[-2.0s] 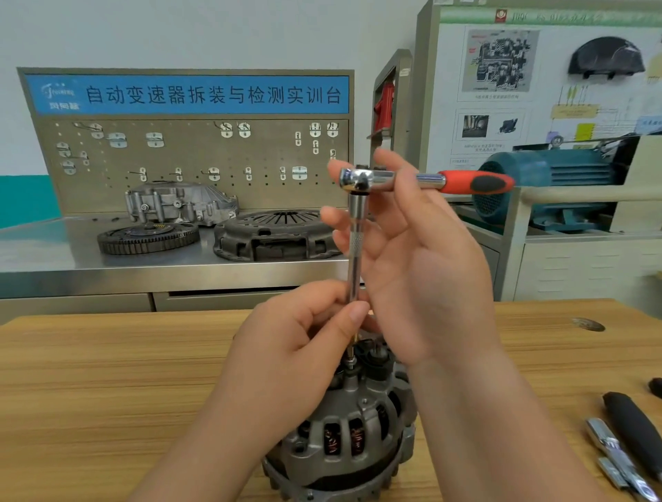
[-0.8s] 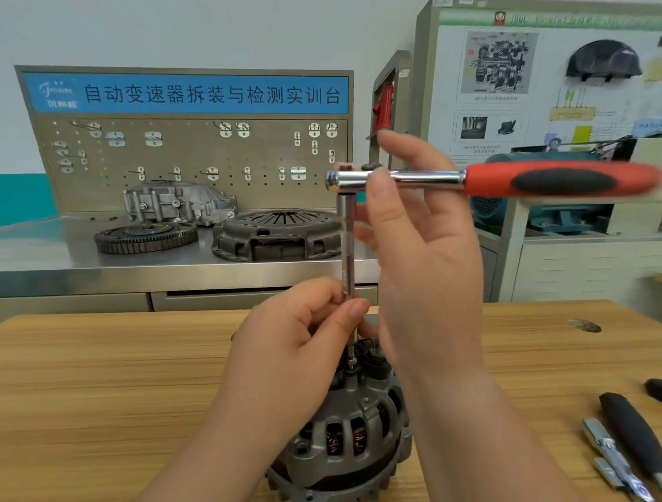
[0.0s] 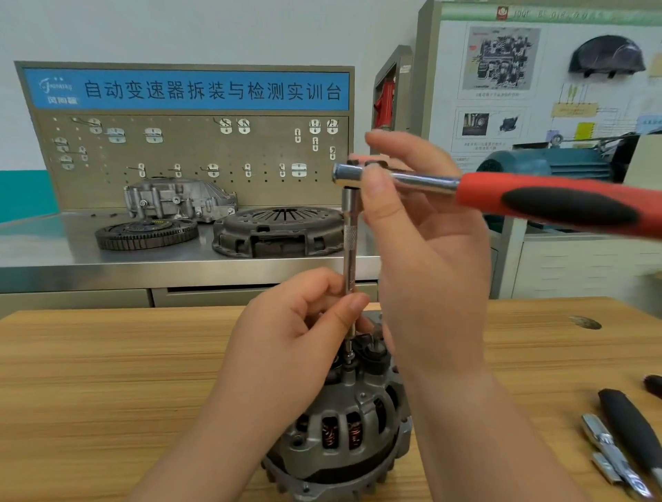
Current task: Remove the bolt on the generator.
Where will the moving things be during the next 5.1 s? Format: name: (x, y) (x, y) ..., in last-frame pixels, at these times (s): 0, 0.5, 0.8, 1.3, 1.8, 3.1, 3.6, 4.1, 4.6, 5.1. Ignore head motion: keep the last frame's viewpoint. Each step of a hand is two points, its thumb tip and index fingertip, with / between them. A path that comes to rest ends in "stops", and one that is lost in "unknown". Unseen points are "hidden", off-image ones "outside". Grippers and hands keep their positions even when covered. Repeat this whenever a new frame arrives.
red-handled ratchet wrench with extension and socket: (399, 179) (397, 175) (376, 174) (376, 173) (348, 138) (296, 125) (320, 128) (330, 135) (344, 146) (371, 144)
short silver bolt: (350, 359) (350, 359) (350, 359) (350, 359) (350, 359) (352, 311) (454, 426) (508, 485) (502, 489) (502, 489)
left hand: (374, 287)/(370, 303) (373, 294)/(371, 312) (364, 294)/(383, 301) (370, 286)/(386, 298) (342, 286)/(359, 292) (321, 268)/(336, 272) (328, 274)/(349, 279) (331, 281)/(356, 292) (340, 291)/(364, 296) (362, 301)/(350, 281)
right hand: (363, 177)/(364, 141) (369, 171)/(373, 136) (385, 164)/(350, 157) (381, 164)/(359, 150) (364, 131)/(325, 153) (350, 307)/(347, 315) (437, 404)/(447, 416) (485, 456)/(497, 465) (449, 286)/(431, 291) (376, 121)/(321, 160)

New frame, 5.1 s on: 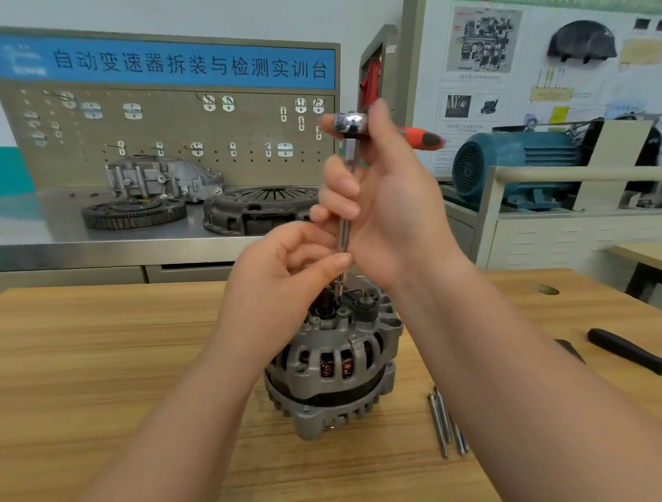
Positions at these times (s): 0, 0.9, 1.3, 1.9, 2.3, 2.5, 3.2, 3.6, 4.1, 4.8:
red-handled ratchet wrench with extension and socket: (364, 126) (486, 169) (480, 169) (436, 176) (428, 173) (413, 171) (393, 167) (382, 163) stops
left hand: (356, 257)/(346, 242) (296, 274)/(277, 270) (303, 261)/(317, 265) (322, 348)/(334, 278) (318, 345)/(330, 277) (318, 343)/(328, 273) (359, 263)/(378, 274) (359, 260)/(366, 283) (356, 267)/(360, 285) (365, 266)/(354, 284)
right hand: (368, 106)/(323, 139) (496, 152)/(460, 163) (489, 153)/(449, 164) (441, 159)/(396, 156) (428, 157)/(392, 154) (398, 146)/(364, 152) (364, 154)/(340, 153) (393, 137)/(343, 143) (387, 144)/(362, 155) (389, 141)/(353, 127)

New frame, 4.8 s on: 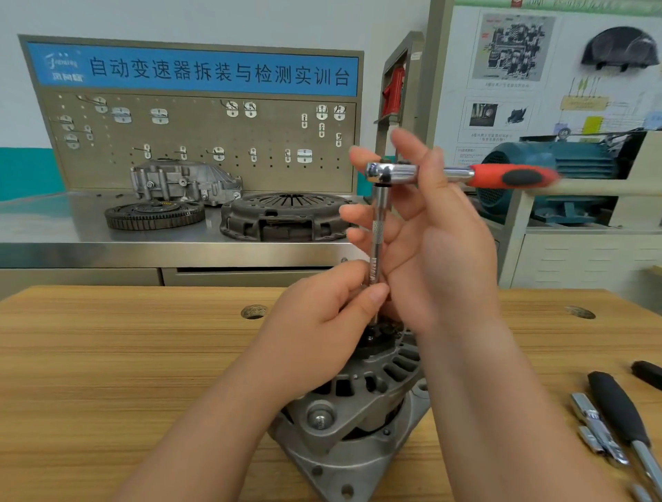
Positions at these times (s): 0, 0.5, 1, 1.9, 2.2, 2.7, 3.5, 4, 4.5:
left hand: (388, 287)/(375, 304) (385, 283)/(390, 293) (389, 281)/(391, 290) (381, 279)/(387, 303) (383, 278)/(384, 299) (382, 277)/(381, 299) (390, 278)/(389, 300) (389, 277)/(395, 289) (388, 275)/(389, 303)
right hand: (422, 149)/(382, 133) (398, 152)/(384, 119) (389, 159)/(377, 122) (380, 167)/(386, 130) (410, 160)/(388, 141) (412, 159)/(385, 139) (407, 162)/(381, 136) (406, 162)/(381, 136) (418, 156)/(380, 139)

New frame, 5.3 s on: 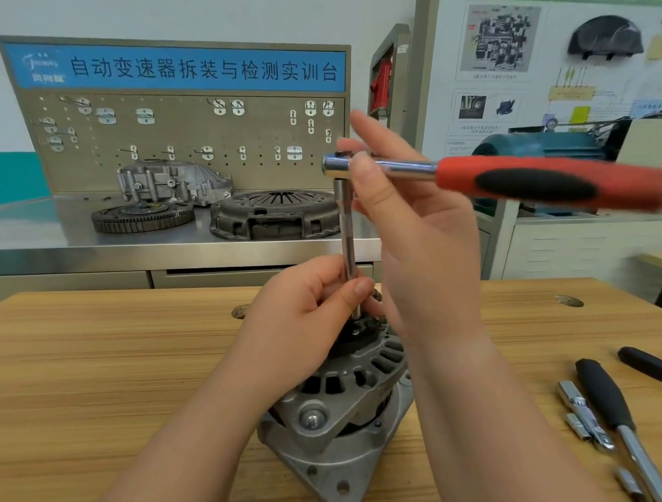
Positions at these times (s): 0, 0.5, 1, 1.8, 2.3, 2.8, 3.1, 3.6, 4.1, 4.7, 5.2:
left hand: (368, 274)/(379, 280) (367, 276)/(375, 289) (367, 278)/(374, 290) (362, 275)/(371, 294) (364, 278)/(372, 288) (364, 275)/(373, 290) (366, 274)/(384, 281) (369, 273)/(382, 283) (367, 276)/(386, 268) (369, 284)/(379, 286) (372, 276)/(380, 295)
right hand: (353, 160)/(356, 113) (360, 160)/(355, 121) (369, 156)/(353, 123) (368, 156)/(362, 122) (364, 158)/(360, 123) (361, 160)/(359, 125) (397, 149)/(363, 132) (398, 150)/(361, 141) (386, 147)/(372, 127) (362, 163)/(361, 127) (365, 152)/(361, 107)

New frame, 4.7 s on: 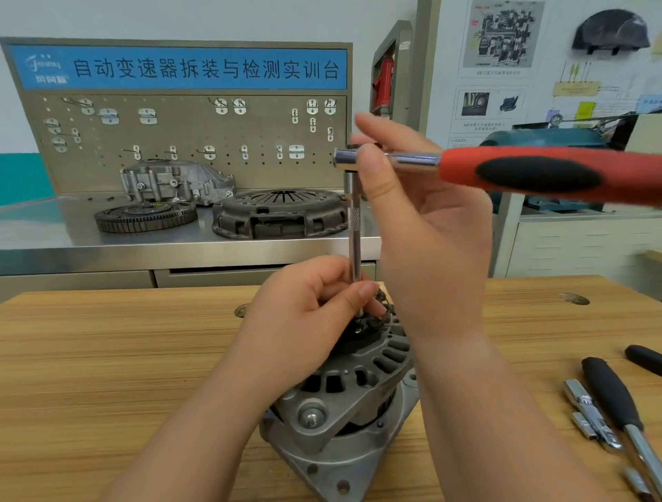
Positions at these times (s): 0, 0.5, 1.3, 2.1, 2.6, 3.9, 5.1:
left hand: (372, 281)/(382, 283) (375, 273)/(383, 293) (373, 274)/(375, 297) (374, 270)/(390, 276) (376, 275)/(395, 282) (372, 277)/(376, 299) (377, 275)/(390, 284)
right hand: (365, 158)/(363, 122) (367, 148)/(364, 102) (390, 139)/(368, 118) (398, 142)/(366, 126) (399, 140)/(378, 111) (375, 148)/(370, 113) (394, 140)/(364, 124)

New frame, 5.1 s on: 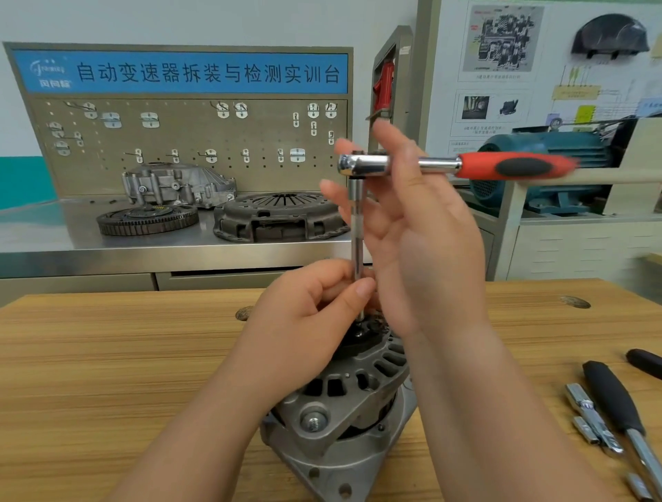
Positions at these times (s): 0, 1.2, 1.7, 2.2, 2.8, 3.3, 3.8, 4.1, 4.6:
left hand: (377, 279)/(390, 288) (369, 284)/(384, 295) (366, 281)/(375, 306) (373, 281)/(375, 307) (375, 279)/(376, 307) (377, 274)/(385, 294) (375, 280)/(382, 301) (370, 278)/(383, 304) (374, 275)/(385, 292)
right hand: (394, 147)/(364, 130) (381, 152)/(365, 128) (380, 154)/(369, 126) (369, 158)/(361, 121) (368, 154)/(353, 121) (368, 154)/(356, 118) (365, 158)/(356, 121) (383, 150)/(362, 130) (384, 150)/(361, 130)

